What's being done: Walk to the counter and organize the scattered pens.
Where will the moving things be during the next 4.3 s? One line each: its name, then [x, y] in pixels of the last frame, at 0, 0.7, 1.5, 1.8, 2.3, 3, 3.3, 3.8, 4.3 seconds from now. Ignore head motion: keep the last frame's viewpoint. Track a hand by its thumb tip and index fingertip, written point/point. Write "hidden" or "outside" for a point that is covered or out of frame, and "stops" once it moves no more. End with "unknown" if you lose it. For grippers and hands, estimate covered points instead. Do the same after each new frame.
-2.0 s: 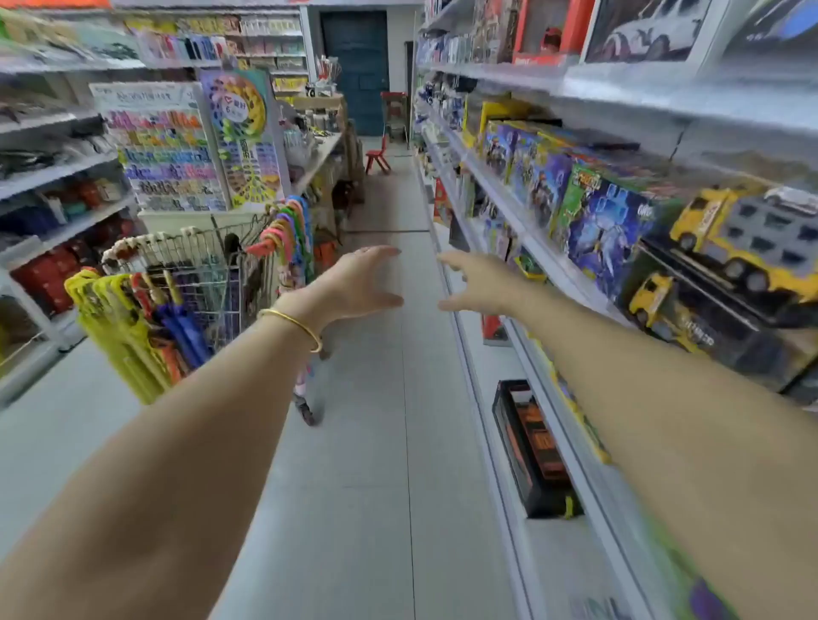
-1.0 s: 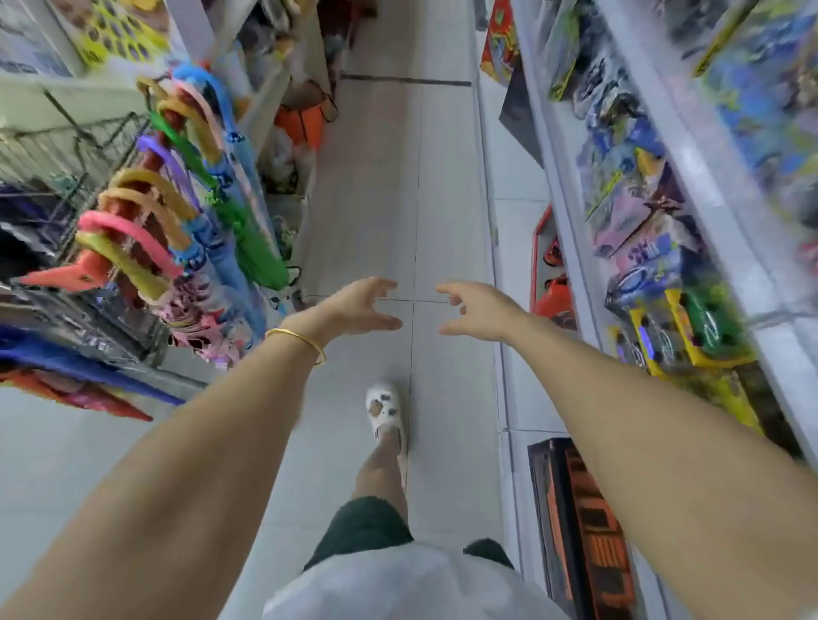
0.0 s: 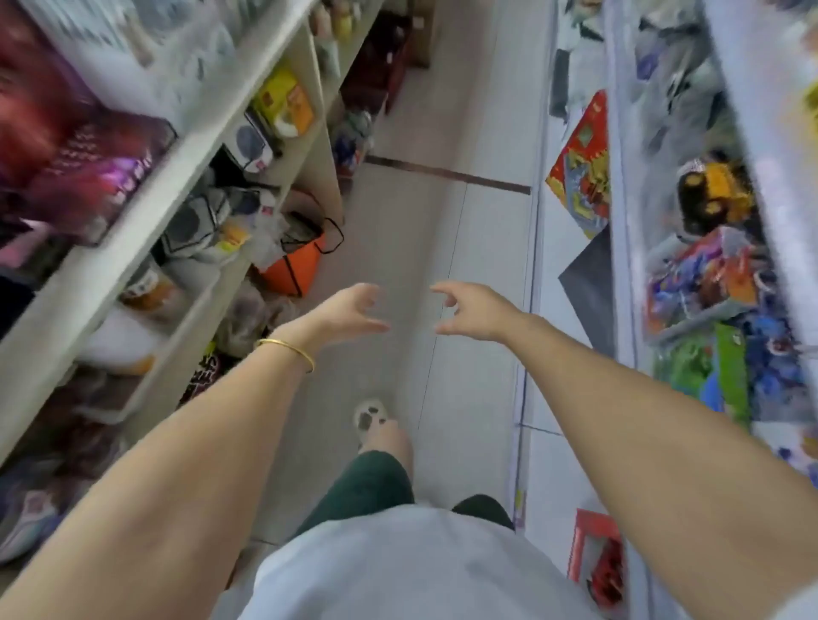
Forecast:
left hand: [385, 328]/[380, 291] [395, 34]/[385, 19] outside outside outside outside outside outside outside
right hand: [432, 327]/[431, 284] [413, 32]/[410, 15] outside outside outside outside outside outside outside

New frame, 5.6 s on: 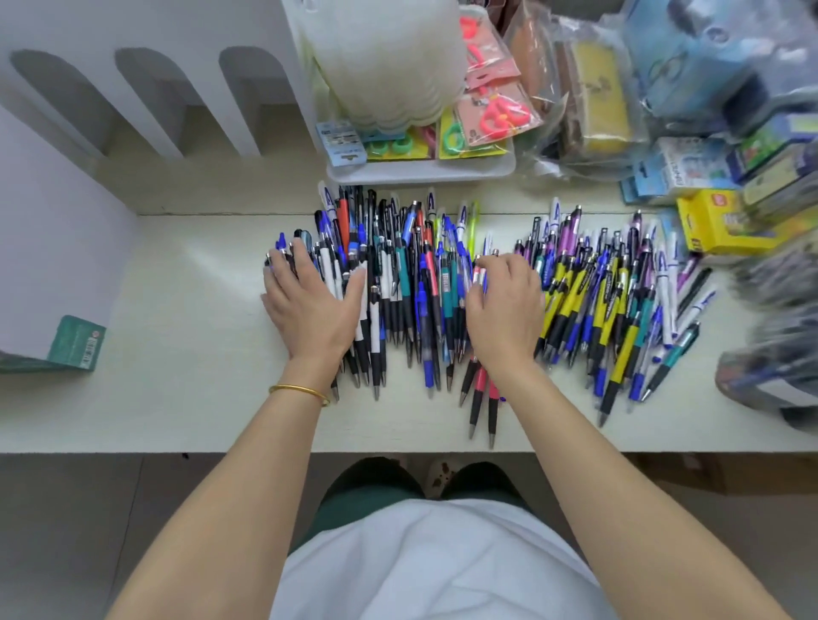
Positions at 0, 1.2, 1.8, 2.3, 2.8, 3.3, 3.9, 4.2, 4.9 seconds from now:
pile of black, white and blue pens: [409, 281] [388, 293] [352, 286] [344, 272] [352, 273] [368, 256] [361, 254] [359, 252] [355, 257]
bunch of black, red and white pens: [304, 275] [287, 315] [294, 317] [258, 313] stops
left hand: [355, 267]/[291, 241] [289, 318]/[256, 291] [287, 286]/[264, 244] [278, 231]/[298, 208] [284, 205]/[304, 192] [330, 188]/[351, 186] [322, 213]/[342, 174] [323, 206]/[346, 168] [321, 242]/[324, 194]
right hand: [479, 278]/[481, 256] [480, 335]/[495, 331] [396, 316]/[410, 278] [348, 364]/[393, 366] [346, 341]/[383, 340] [346, 301]/[385, 301] [349, 301]/[386, 298] [352, 304]/[389, 301] [368, 342]/[405, 338]

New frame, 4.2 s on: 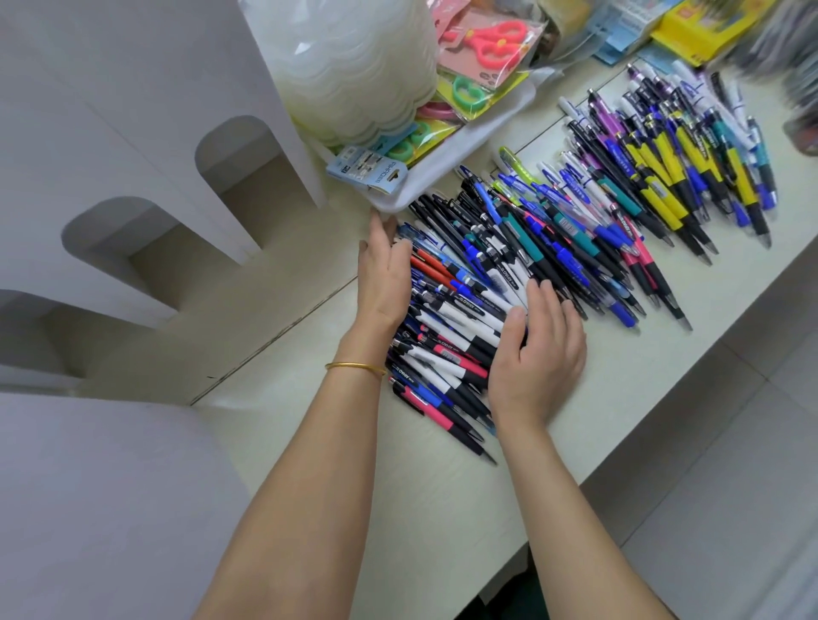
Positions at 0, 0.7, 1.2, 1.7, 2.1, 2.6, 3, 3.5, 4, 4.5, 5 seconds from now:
pile of black, white and blue pens: [509, 249] [518, 260] [520, 265] [517, 265] [517, 264] [528, 267] [576, 259] [597, 245] [613, 235] [576, 235] [603, 207]
left hand: [412, 239]/[388, 193] [459, 270]/[398, 229] [452, 268]/[416, 237] [431, 257]/[415, 249] [437, 256]/[427, 242] [423, 253]/[414, 233] [503, 217]/[486, 188] [500, 254]/[503, 226] [512, 212]/[513, 182] [553, 151]/[520, 139] [599, 122]/[570, 118]
right hand: [525, 306]/[536, 282] [571, 328]/[579, 303] [561, 319]/[545, 294] [580, 314]/[575, 285] [564, 310]/[563, 285] [565, 305]/[556, 275] [680, 299]/[676, 272] [651, 268]/[646, 241] [669, 226]/[660, 205] [656, 215]/[629, 209] [721, 155]/[682, 162]

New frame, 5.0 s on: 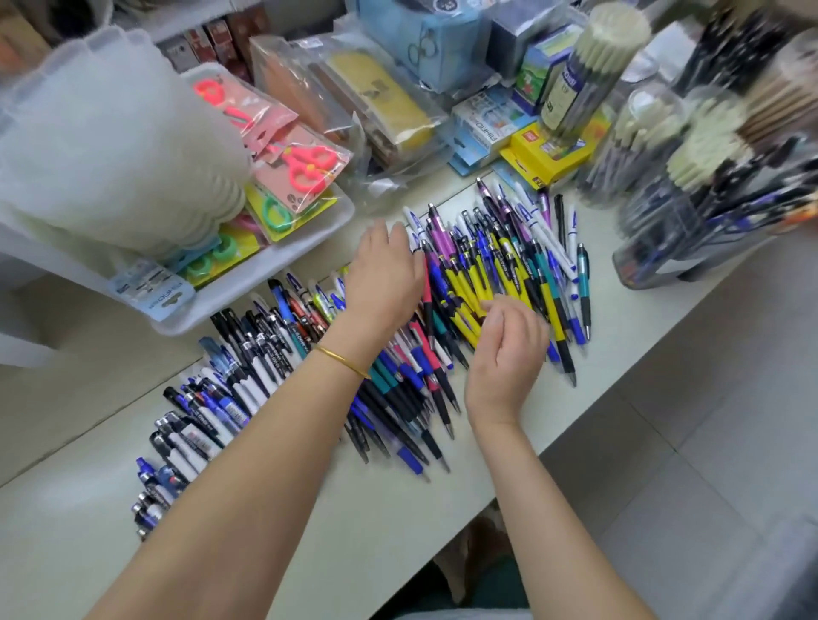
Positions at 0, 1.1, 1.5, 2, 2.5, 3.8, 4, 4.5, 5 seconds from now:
pile of black, white and blue pens: [339, 377] [381, 337] stops
pile of mostly yellow and purple pens: [505, 268] [483, 307] [486, 304] [489, 298] [483, 295] [478, 292] [481, 291] [481, 296] [478, 288]
left hand: [415, 249]/[398, 236] [493, 195]/[468, 182] [527, 206]/[525, 196] [541, 223]/[542, 222] [545, 232]/[545, 233] [532, 242]/[508, 209] [521, 241]/[515, 208] [503, 224]/[493, 198] [428, 213]/[414, 237]
right hand: [502, 309]/[482, 302] [532, 224]/[514, 206] [576, 251]/[567, 222] [617, 290]/[610, 274] [578, 286]/[573, 273] [542, 253]/[537, 244] [580, 267]/[576, 253] [547, 258]/[539, 260] [542, 271]/[549, 251]

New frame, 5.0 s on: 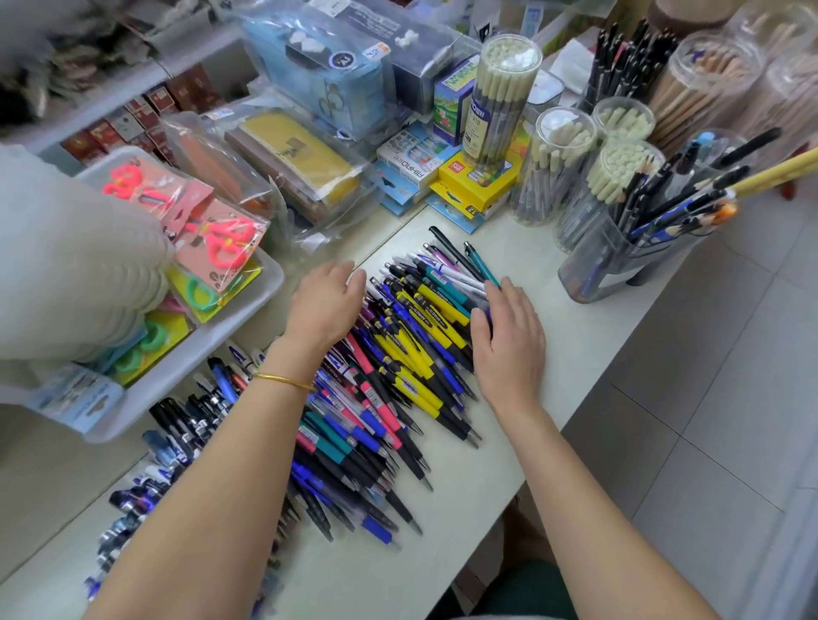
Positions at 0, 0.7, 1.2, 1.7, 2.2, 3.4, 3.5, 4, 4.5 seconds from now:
pile of black, white and blue pens: [307, 447] [282, 471] [276, 479] [274, 478] [267, 479] [263, 487] [255, 496] [259, 468] [268, 467]
pile of mostly yellow and purple pens: [422, 332] [432, 313] [427, 319] [420, 321] stops
left hand: [357, 266]/[353, 289] [354, 284]/[355, 312] [337, 300]/[331, 333] [316, 318]/[310, 349] [281, 356]/[261, 349] [221, 382]/[228, 404] [179, 405]/[195, 410] [274, 496]/[246, 497] [285, 516]/[269, 519]
right hand: [481, 307]/[489, 281] [426, 363]/[426, 340] [447, 406]/[454, 370] [418, 396]/[416, 367] [386, 469]/[394, 431] [352, 442]/[349, 410] [350, 438]/[342, 409] [292, 493]/[290, 464] [291, 452]/[288, 434]

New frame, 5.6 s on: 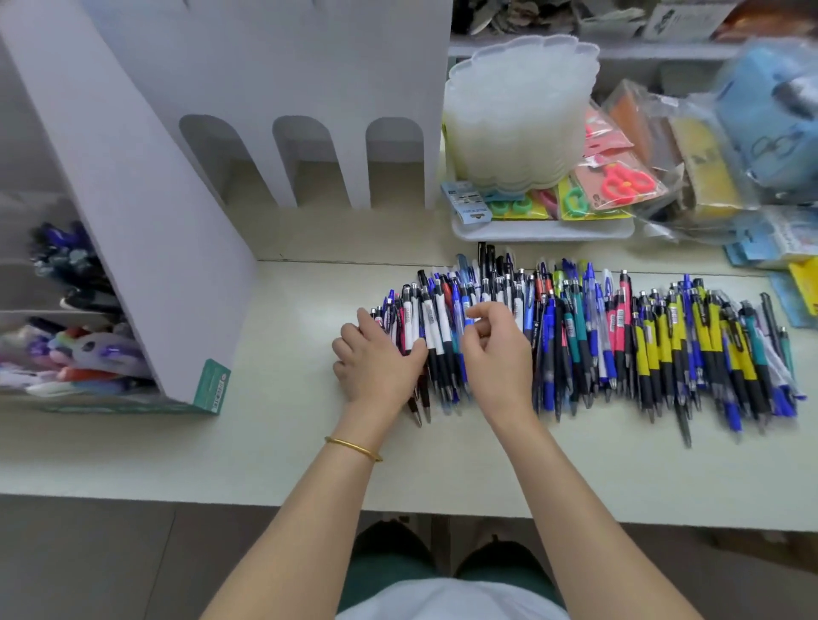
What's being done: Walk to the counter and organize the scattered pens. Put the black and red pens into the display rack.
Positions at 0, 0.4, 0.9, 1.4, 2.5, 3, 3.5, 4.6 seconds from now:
bunch of black, red and white pens: [403, 345] [389, 341] [387, 334] [385, 332] [373, 331] [352, 330] [331, 247] outside
left hand: [418, 337]/[357, 309] [407, 340]/[358, 316] [399, 344]/[360, 309] [396, 340]/[364, 311] [386, 342]/[350, 314] [371, 318]/[355, 311] [381, 265]/[338, 222] [190, 386]/[188, 363]
right hand: [472, 324]/[464, 312] [463, 328]/[456, 317] [465, 327]/[457, 316] [468, 330]/[458, 319] [466, 335]/[456, 322] [425, 342]/[414, 335] [396, 283]/[362, 277] [178, 289]/[139, 287]

